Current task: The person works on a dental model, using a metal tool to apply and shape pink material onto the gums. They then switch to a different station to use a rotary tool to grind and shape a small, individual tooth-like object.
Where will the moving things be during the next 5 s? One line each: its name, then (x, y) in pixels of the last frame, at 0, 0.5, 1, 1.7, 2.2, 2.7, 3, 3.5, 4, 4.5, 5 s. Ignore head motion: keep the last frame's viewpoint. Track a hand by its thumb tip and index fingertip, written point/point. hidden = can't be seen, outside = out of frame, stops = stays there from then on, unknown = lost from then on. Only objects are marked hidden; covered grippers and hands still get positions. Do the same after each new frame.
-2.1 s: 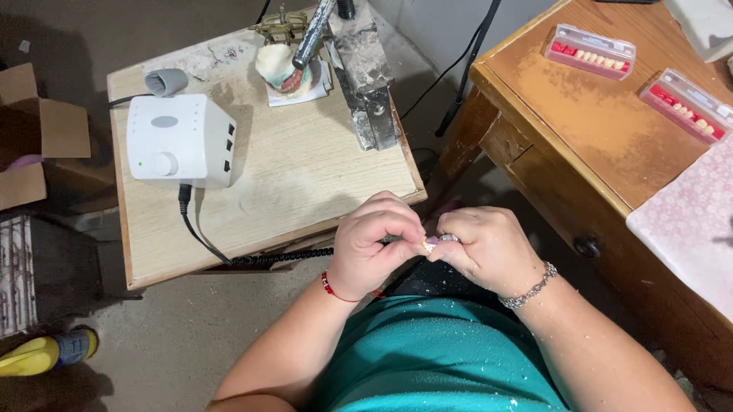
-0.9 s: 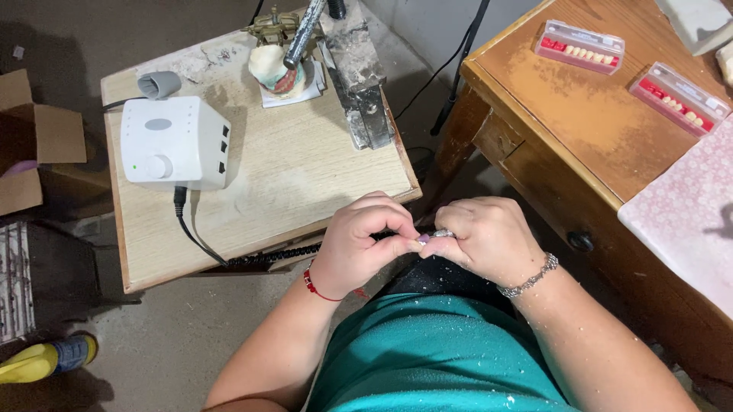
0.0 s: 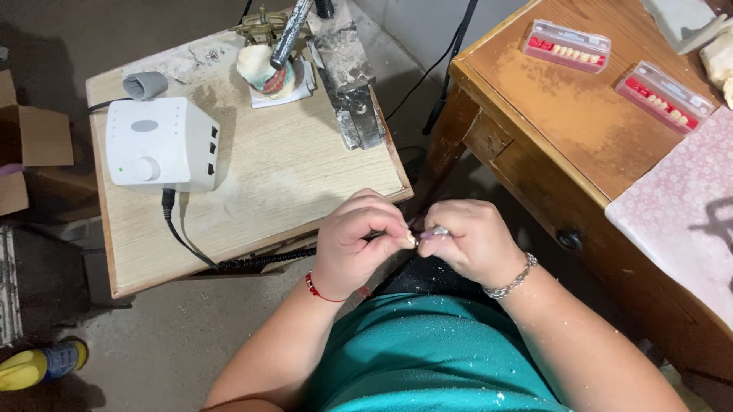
rotary handpiece with purple grinding bit: (440, 231) (454, 222) (444, 229) (464, 223) (465, 236) (473, 251) (443, 242) (443, 245) (442, 248) (444, 246) (448, 246)
small artificial tooth: (411, 239) (414, 239) (414, 244) (423, 234) (417, 235) (407, 236) (414, 253) (422, 258) (421, 260) (424, 259) (428, 257)
left hand: (419, 238)/(405, 237) (410, 229)/(408, 236) (411, 234)/(408, 242) (414, 228)/(421, 232) (419, 237)/(401, 230) (417, 239)/(397, 236) (416, 250)/(386, 254) (424, 254)/(387, 251) (423, 255)/(388, 253) (423, 254)/(394, 248) (424, 251)/(396, 245)
right hand: (413, 244)/(429, 239) (415, 239)/(417, 236) (414, 238)/(419, 237) (422, 235)/(426, 232) (419, 236)/(424, 236) (421, 246)/(415, 240) (412, 269)/(438, 248) (417, 273)/(440, 248) (416, 271)/(441, 253) (416, 268)/(445, 251) (421, 267)/(448, 251)

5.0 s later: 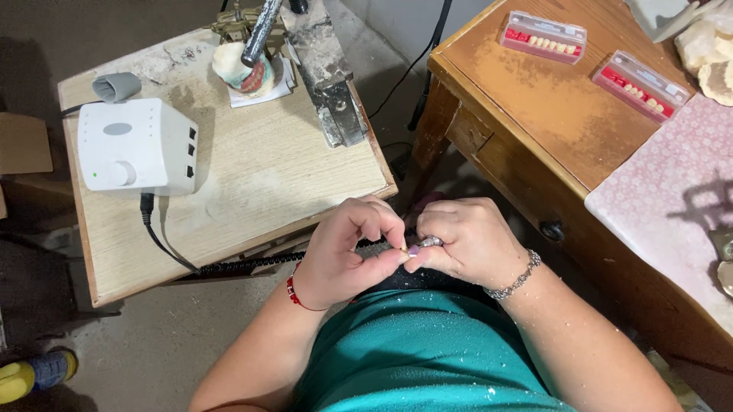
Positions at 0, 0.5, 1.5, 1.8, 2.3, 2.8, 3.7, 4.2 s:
rotary handpiece with purple grinding bit: (431, 241) (432, 241) (434, 239) (435, 239) (435, 239) (434, 239) (433, 240) (450, 229)
small artificial tooth: (409, 254) (410, 255) (414, 253) (414, 252) (415, 252) (412, 253) (415, 254) (405, 231)
left hand: (406, 248)/(377, 243) (405, 249)/(377, 242) (412, 248)/(376, 243) (412, 245)/(378, 241) (411, 246)/(380, 239) (407, 246)/(380, 239) (411, 243)/(377, 245) (398, 234)/(379, 222)
right hand: (403, 264)/(431, 247) (404, 264)/(432, 243) (409, 265)/(432, 242) (413, 263)/(433, 242) (410, 261)/(435, 240) (407, 260)/(435, 236) (411, 267)/(430, 240) (412, 238)/(403, 221)

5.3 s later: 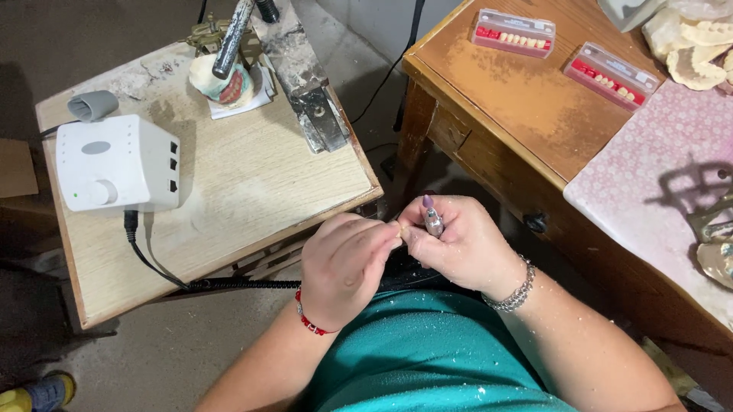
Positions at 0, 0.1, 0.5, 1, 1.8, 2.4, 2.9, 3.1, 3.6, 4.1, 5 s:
rotary handpiece with purple grinding bit: (433, 221) (432, 221) (437, 223) (436, 223) (430, 217) (437, 219) (428, 230) (430, 232) (438, 233) (413, 245) (409, 242)
small artificial tooth: (402, 231) (401, 231) (391, 234) (393, 238) (397, 235) (395, 241) (392, 251) (395, 255) (390, 255) (374, 256) (381, 253)
left hand: (395, 235)/(400, 230) (394, 235)/(398, 230) (387, 233)/(388, 229) (386, 238)/(390, 232) (388, 234)/(395, 228) (392, 243)/(392, 234) (383, 245)/(383, 252) (388, 251)/(383, 260) (390, 251)/(381, 258) (383, 261)/(370, 255) (386, 254)/(373, 253)
right hand: (405, 230)/(405, 235) (404, 232)/(405, 236) (399, 240)/(401, 242) (398, 240)/(401, 246) (401, 233)/(400, 233) (393, 241)/(397, 243) (392, 248)/(397, 251) (394, 251)/(403, 258) (395, 249)/(406, 258) (377, 268)/(410, 250) (380, 261)/(409, 246)

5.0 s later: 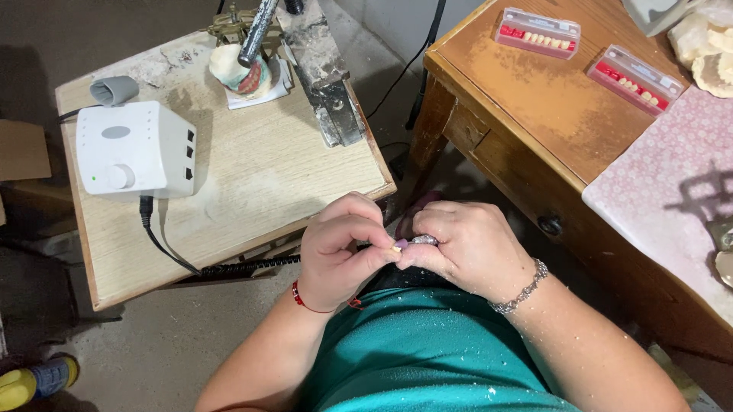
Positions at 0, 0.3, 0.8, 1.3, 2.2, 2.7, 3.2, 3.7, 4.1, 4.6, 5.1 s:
rotary handpiece with purple grinding bit: (423, 239) (424, 238) (424, 237) (428, 240) (428, 238) (430, 239) (426, 238) (446, 229) (449, 228) (442, 235) (423, 205)
left hand: (401, 250)/(387, 248) (402, 249)/(390, 246) (403, 246)/(391, 247) (409, 251)/(397, 251) (408, 248)/(397, 247) (409, 248)/(397, 245) (408, 248)/(395, 245) (400, 232)/(394, 235) (396, 228)/(397, 240) (396, 234)/(395, 244) (305, 171)/(303, 177)
right hand: (394, 257)/(422, 244) (396, 254)/(423, 242) (396, 252)/(427, 239) (401, 262)/(430, 239) (400, 259)/(427, 241) (405, 260)/(431, 240) (399, 256)/(423, 241) (404, 239)/(420, 240) (401, 241)/(402, 238) (405, 239)/(407, 239) (402, 210)/(403, 210)

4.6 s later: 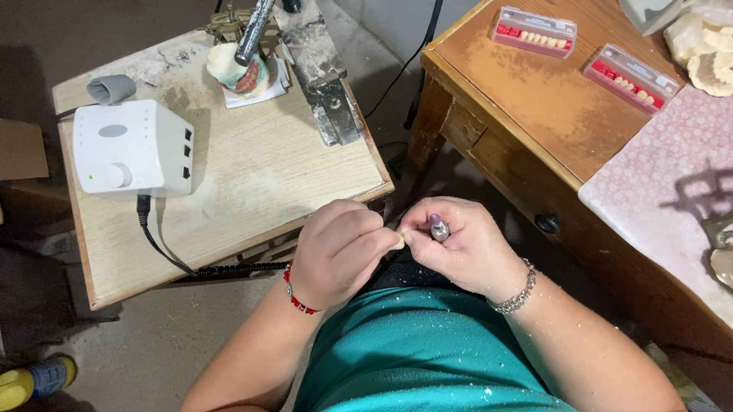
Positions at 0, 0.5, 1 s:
rotary handpiece with purple grinding bit: (440, 231) (421, 202) (432, 192)
left hand: (393, 229)/(393, 240) (304, 168)/(302, 175) (185, 159)/(145, 117)
right hand: (403, 235)/(405, 235) (401, 207)/(401, 207) (403, 195)/(405, 204)

